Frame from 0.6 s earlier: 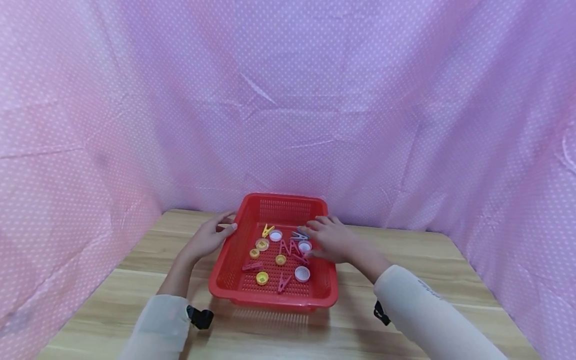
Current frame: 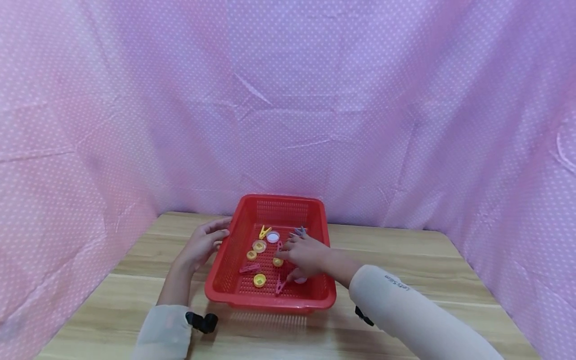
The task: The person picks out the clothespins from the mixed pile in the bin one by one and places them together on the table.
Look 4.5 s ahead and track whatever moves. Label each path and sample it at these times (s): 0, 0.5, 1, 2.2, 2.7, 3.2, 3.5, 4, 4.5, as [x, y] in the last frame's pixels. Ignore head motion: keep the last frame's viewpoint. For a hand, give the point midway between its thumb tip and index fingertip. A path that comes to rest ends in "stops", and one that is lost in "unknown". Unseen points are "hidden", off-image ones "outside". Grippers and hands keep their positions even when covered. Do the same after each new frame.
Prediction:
pink clothespin: [281, 286] [280, 285] [280, 285] [277, 278] [276, 278] [274, 277] [275, 271] [289, 249] [321, 238]
right hand: [278, 271] [274, 287] [273, 290] [269, 281] [273, 285] [272, 283] [274, 277] [291, 255] [320, 245]

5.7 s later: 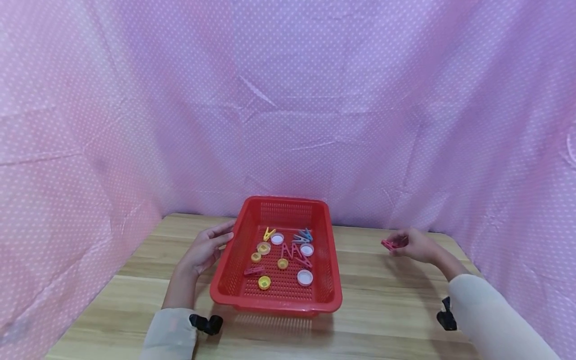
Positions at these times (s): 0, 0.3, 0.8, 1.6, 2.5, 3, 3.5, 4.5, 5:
pink clothespin: [389, 245] [406, 246] [428, 250] [429, 255] stops
right hand: [389, 251] [405, 252] [427, 256] [430, 259] [401, 228] [369, 217] [333, 215] [286, 256] [286, 262]

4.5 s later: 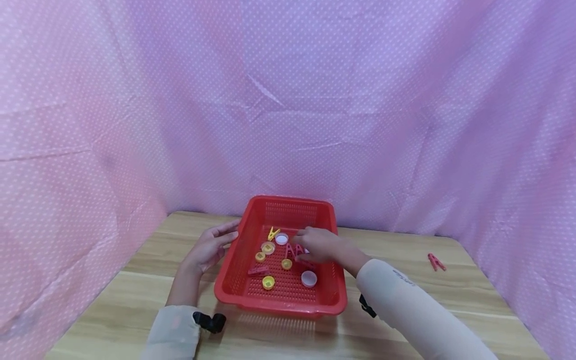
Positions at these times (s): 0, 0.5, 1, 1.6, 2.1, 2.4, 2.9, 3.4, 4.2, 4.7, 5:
pink clothespin: [299, 250] [295, 251] [289, 261] [287, 264] [287, 266] [286, 267] [285, 263] [286, 254] [316, 243] [343, 236] [360, 234]
pink clothespin: [290, 251] [290, 251] [280, 260] [277, 267] [275, 269] stops
amber yellow bottle cap: [286, 264] [286, 264] [284, 271] [283, 277] [282, 279] [281, 284] stops
right hand: [290, 256] [290, 262] [281, 270] [279, 273] [282, 276] [282, 274] [280, 272] [278, 264] [313, 251] [336, 244] [357, 241]

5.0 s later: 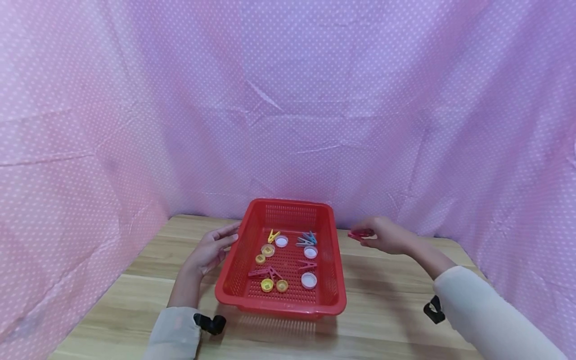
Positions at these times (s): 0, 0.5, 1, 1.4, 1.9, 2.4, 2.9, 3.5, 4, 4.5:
pink clothespin: [359, 235] [390, 243] [415, 252] [421, 256] [420, 260] stops
right hand: [356, 242] [386, 249] [408, 257] [414, 262] [413, 270] [416, 271] [418, 269] [392, 245] [352, 237] [316, 236]

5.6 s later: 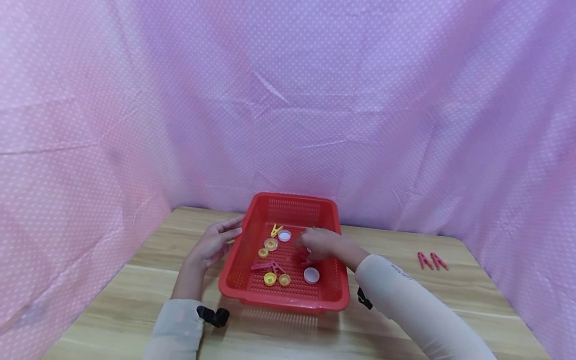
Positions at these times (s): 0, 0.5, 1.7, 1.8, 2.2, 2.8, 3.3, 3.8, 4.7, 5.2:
pink clothespin: [307, 261] [301, 260] [296, 264] [295, 263] [293, 261] [294, 264] [295, 267] [295, 263] [308, 235] [334, 222]
right hand: [299, 260] [294, 259] [292, 264] [294, 265] [292, 263] [289, 268] [290, 272] [290, 268] [303, 242] [330, 226]

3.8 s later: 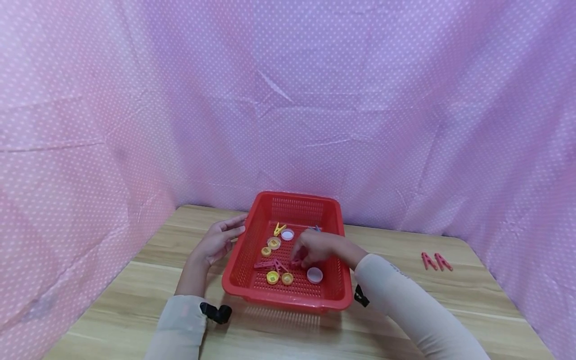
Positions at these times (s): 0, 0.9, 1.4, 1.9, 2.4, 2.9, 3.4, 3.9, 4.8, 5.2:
pink clothespin: [298, 262] [311, 234] [338, 221] [374, 224] [398, 234] [412, 245] [414, 252] [414, 258] stops
right hand: [293, 267] [306, 241] [333, 226] [370, 227] [395, 237] [409, 249] [410, 258] [410, 264] [404, 248] [380, 232]

